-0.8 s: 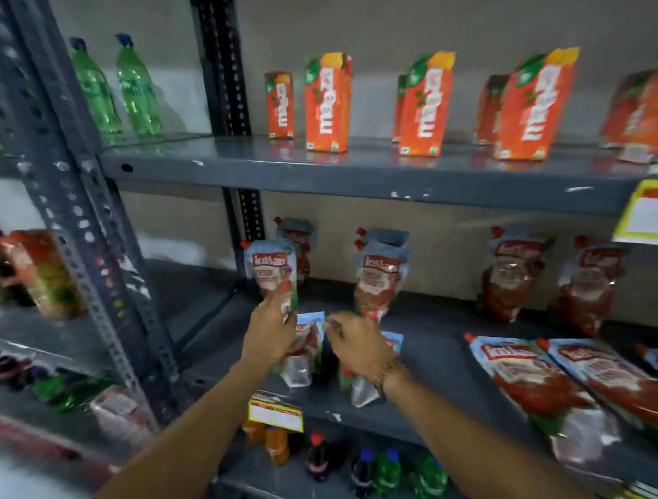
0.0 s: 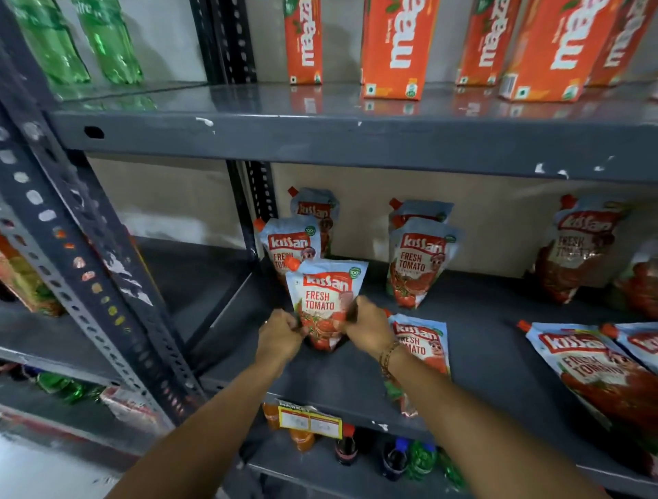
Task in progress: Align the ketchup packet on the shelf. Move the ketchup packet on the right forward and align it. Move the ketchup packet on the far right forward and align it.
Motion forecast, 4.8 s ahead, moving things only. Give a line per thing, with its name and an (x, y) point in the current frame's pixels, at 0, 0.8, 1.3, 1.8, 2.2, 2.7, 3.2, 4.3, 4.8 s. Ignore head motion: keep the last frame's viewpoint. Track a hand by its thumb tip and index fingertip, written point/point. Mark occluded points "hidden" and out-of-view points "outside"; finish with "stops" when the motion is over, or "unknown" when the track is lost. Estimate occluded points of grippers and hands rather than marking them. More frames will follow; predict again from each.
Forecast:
small Kissan ketchup pouch: (325, 301) (311, 306) stops
small Kissan ketchup pouch: (418, 357) (415, 312) stops
large Kissan ketchup pouch: (598, 383) (598, 383) (608, 395) (603, 324) stops
large Kissan ketchup pouch: (640, 345) (640, 345) (640, 345) (640, 345) outside outside outside outside outside
left hand: (304, 331)/(295, 333) (395, 329)/(382, 320) (584, 377)/(589, 380) (562, 319)/(573, 314) (623, 375)/(599, 373) outside outside outside outside
right hand: (336, 322)/(345, 308) (447, 333)/(439, 320) (624, 362)/(628, 357) (655, 326)/(643, 311) outside outside outside outside outside

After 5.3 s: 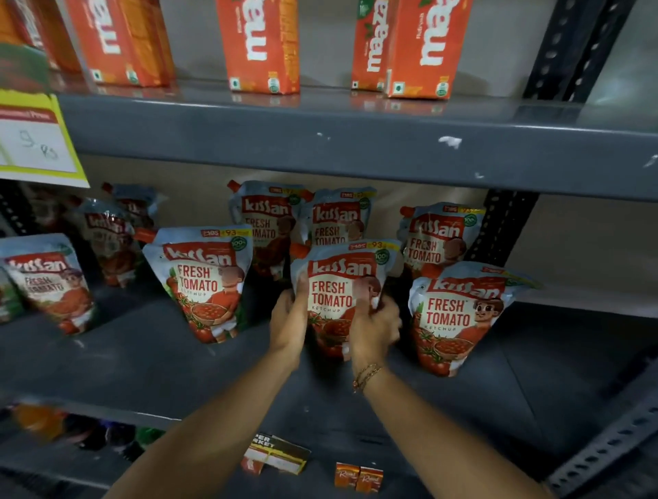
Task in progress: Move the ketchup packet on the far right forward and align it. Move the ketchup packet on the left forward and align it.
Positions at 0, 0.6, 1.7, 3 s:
small Kissan ketchup pouch: (7, 295) (7, 295) (7, 295) outside
large Kissan ketchup pouch: (203, 282) (226, 283) (279, 293) (279, 293)
large Kissan ketchup pouch: (338, 298) (358, 312) (358, 312) hidden
left hand: (306, 272)/(314, 285) (182, 246)/(208, 266) (41, 265)/(53, 256) outside
right hand: (361, 291)/(365, 297) (259, 256)/(248, 254) (71, 289)/(82, 276) outside

